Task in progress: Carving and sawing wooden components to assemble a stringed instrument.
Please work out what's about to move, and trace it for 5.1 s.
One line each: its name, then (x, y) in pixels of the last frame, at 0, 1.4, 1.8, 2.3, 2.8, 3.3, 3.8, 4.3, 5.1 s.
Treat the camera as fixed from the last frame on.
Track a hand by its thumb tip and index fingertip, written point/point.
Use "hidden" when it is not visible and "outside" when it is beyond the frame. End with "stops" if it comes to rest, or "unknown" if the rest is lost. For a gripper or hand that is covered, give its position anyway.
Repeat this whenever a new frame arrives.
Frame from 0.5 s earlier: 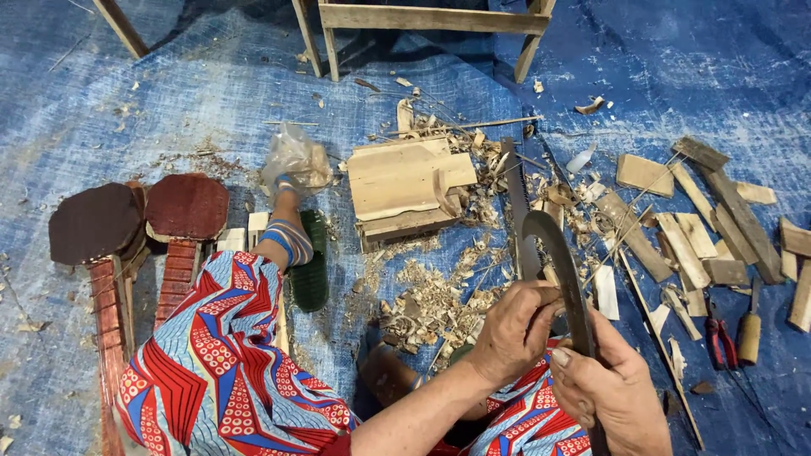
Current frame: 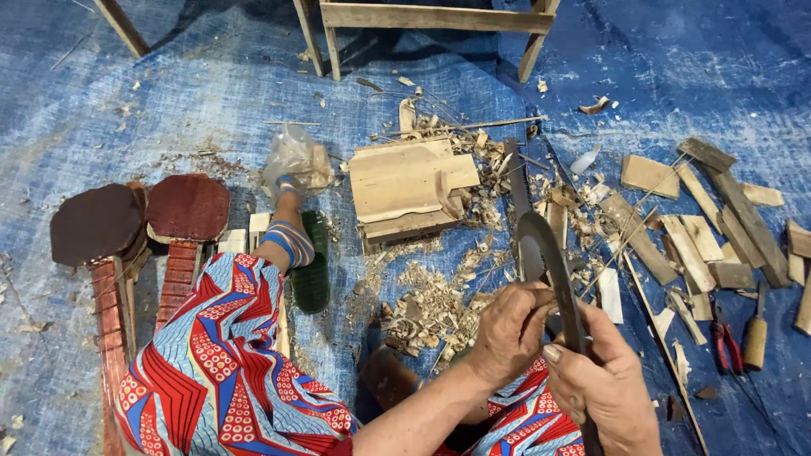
curved machete knife: (572, 323) (574, 320) (578, 325) (557, 323) (542, 317) (516, 312) (497, 325) (485, 356) (579, 316)
thin wooden strip: (545, 298) (550, 307) (550, 317) (543, 313) (525, 299) (518, 277) (527, 273) (287, 18) (398, 215)
left hand: (545, 306)/(546, 301) (552, 313)/(560, 295) (559, 329)/(569, 313) (546, 318)/(546, 317) (513, 316)/(517, 315) (507, 271)/(517, 263) (499, 258)/(517, 256) (436, 164)/(439, 172) (356, 110)/(361, 87)
right hand: (549, 354)/(555, 304) (550, 338)/(539, 308) (553, 338)/(555, 333) (537, 339)/(533, 284) (519, 329)/(512, 310) (493, 311)/(490, 283) (473, 316)/(479, 302) (476, 362)/(473, 328) (593, 336)/(563, 342)

